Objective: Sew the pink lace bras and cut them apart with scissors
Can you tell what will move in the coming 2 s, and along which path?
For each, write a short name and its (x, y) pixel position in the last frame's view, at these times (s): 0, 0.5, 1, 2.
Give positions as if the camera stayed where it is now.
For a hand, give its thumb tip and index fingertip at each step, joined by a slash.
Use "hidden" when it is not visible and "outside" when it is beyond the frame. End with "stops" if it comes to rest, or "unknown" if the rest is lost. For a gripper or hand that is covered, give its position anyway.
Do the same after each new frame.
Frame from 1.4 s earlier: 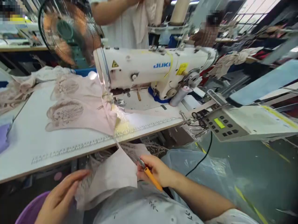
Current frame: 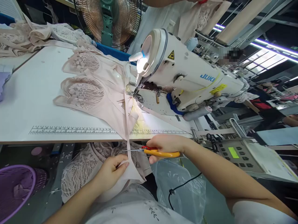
orange-handled scissors: (153, 151) (152, 174) (163, 177) (151, 162)
pink lace bra: (105, 173) (119, 167) (131, 159) (132, 163)
left hand: (129, 163)/(131, 166) (137, 200)/(149, 207) (142, 171)/(144, 178) (156, 187)/(160, 191)
right hand: (149, 165)/(158, 153) (140, 173)/(150, 173) (152, 172)/(156, 171) (148, 169)/(150, 166)

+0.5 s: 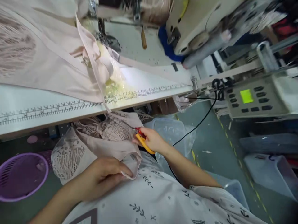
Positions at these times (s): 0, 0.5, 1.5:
orange-handled scissors: (142, 140) (152, 143) (139, 129)
pink lace bra: (100, 146) (109, 137) (111, 140)
left hand: (122, 176)/(135, 180) (125, 146)/(129, 151) (141, 160)/(147, 161)
right hand: (130, 143)/(140, 139) (139, 143)/(144, 139) (137, 137)/(139, 134)

